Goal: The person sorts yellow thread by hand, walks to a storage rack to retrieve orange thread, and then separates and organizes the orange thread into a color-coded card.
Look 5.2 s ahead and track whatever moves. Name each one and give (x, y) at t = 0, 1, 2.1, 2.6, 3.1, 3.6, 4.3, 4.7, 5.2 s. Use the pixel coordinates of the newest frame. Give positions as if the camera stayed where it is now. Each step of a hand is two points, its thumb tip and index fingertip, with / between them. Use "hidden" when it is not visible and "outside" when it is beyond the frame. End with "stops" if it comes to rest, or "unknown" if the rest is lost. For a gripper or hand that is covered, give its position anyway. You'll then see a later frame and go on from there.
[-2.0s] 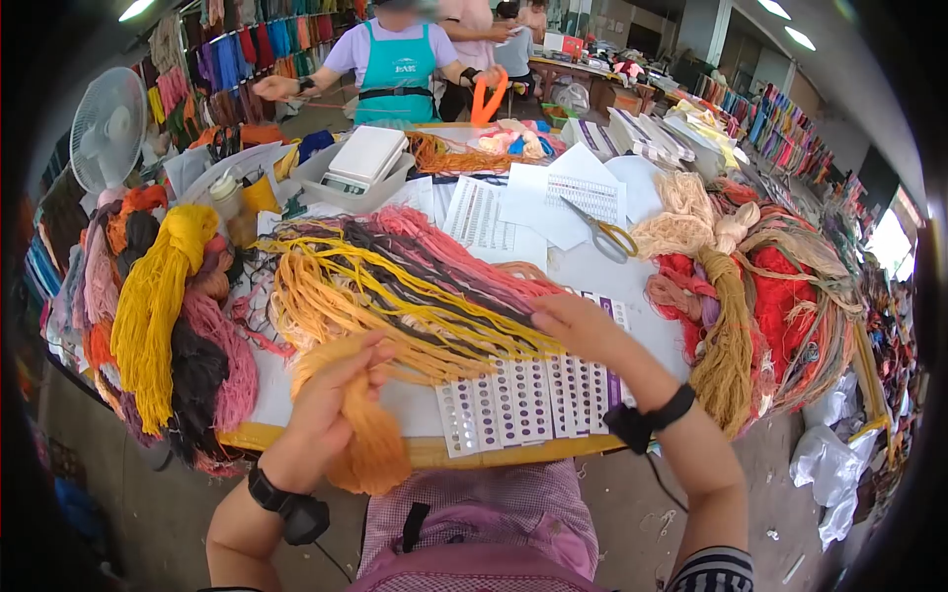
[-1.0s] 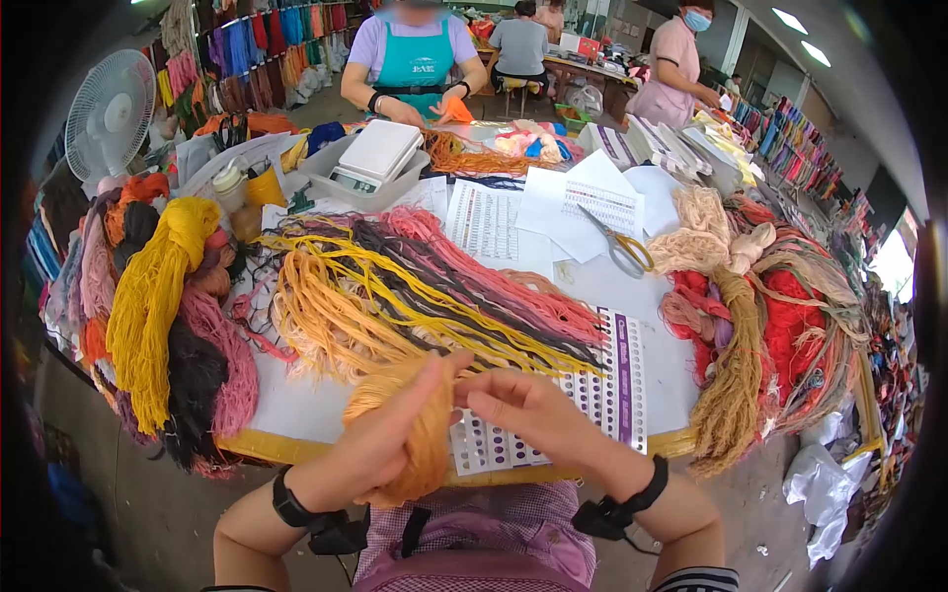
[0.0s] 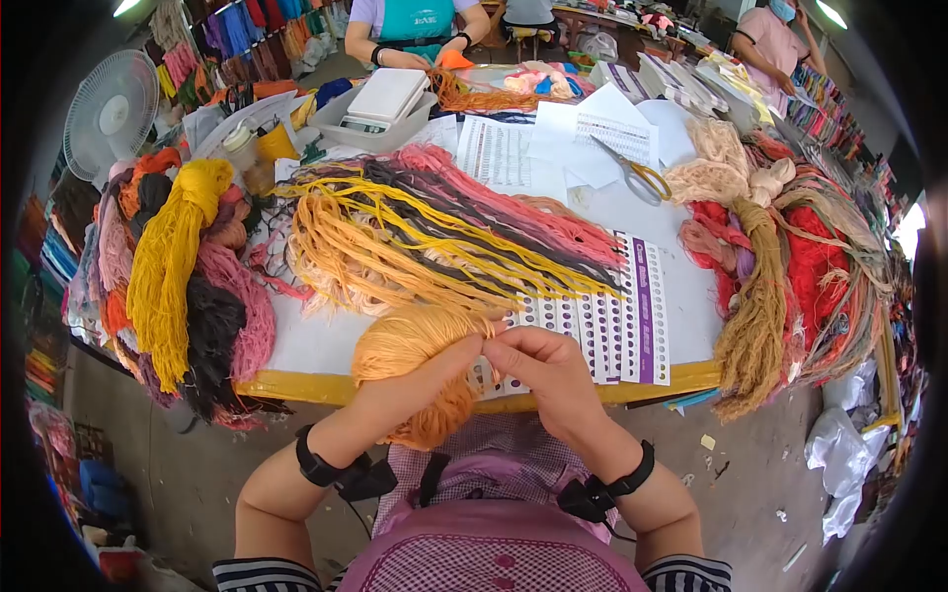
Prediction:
light orange thread skein: (421, 363) (426, 369) (413, 365) (410, 366) (302, 399) (270, 399) (469, 338) (476, 335) (487, 336)
thin bunch of light orange strands: hidden hidden hidden hidden (589, 416) (672, 448) (613, 341) (558, 307) (564, 303)
left hand: (471, 341)/(490, 324) (448, 311)/(494, 320) (452, 321)/(482, 320) (451, 325)/(477, 327) (178, 299)/(180, 305) (145, 256)/(165, 234) (531, 296)/(535, 312) (540, 299)/(540, 316) (552, 299)/(553, 312)
right hand: (494, 353)/(485, 351) (483, 350)/(472, 342) (486, 346)/(473, 333) (486, 345)/(475, 344) (723, 370)/(723, 376) (847, 368)/(846, 377) (596, 313)/(593, 314) (553, 314)/(561, 309) (556, 315)/(563, 306)

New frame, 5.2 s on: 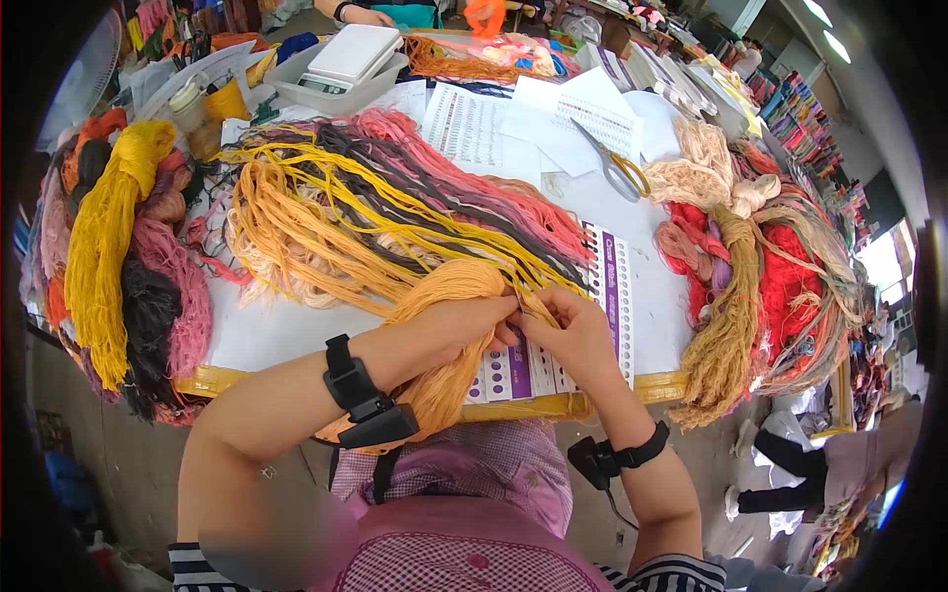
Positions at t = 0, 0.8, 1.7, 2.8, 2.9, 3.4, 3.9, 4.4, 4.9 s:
light orange thread skein: (444, 337) (445, 335) (439, 351) (385, 386) (412, 412) (393, 408) (401, 401) (381, 393) (396, 401)
left hand: (519, 301)/(519, 315) (517, 302)/(526, 300) (512, 311)/(507, 327) (357, 265)/(460, 296) (414, 312)/(494, 331) (453, 382)/(484, 353) (468, 403)/(477, 349) (447, 373)/(471, 353) (422, 337)/(476, 345)
right hand: (525, 322)/(532, 311) (502, 330)/(532, 295) (504, 335)/(536, 286) (472, 374)/(462, 361) (477, 393)/(466, 385) (480, 390)/(467, 379) (479, 374)/(468, 377) (473, 391)/(466, 385) (482, 363)/(462, 379)

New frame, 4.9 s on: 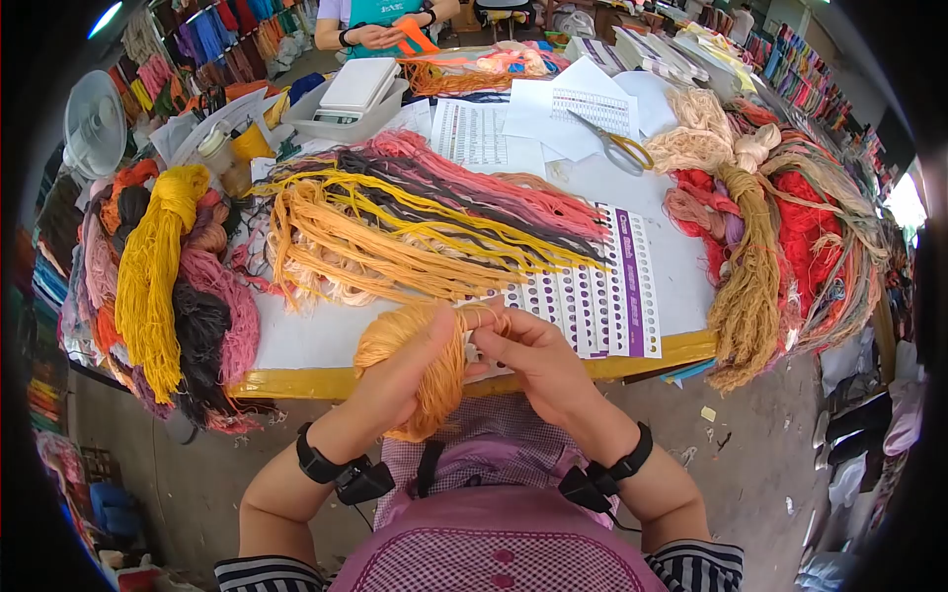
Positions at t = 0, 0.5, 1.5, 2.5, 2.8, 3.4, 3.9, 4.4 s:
light orange thread skein: (419, 363) (404, 360) (398, 360) (396, 361) (404, 362) (407, 363) (411, 372) (331, 399)
left hand: (434, 299)/(490, 310) (438, 337)/(471, 323) (450, 332)/(467, 317) (447, 328)/(468, 316) (442, 319)/(467, 313) (442, 318)/(474, 312) (446, 332)/(481, 321) (151, 308)/(150, 318)
right hand: (492, 321)/(478, 339) (485, 349)/(476, 348) (486, 345)/(481, 343) (487, 346)/(478, 337) (477, 345)/(469, 339) (489, 337)/(474, 332) (483, 343)/(473, 341) (745, 344)/(744, 348)

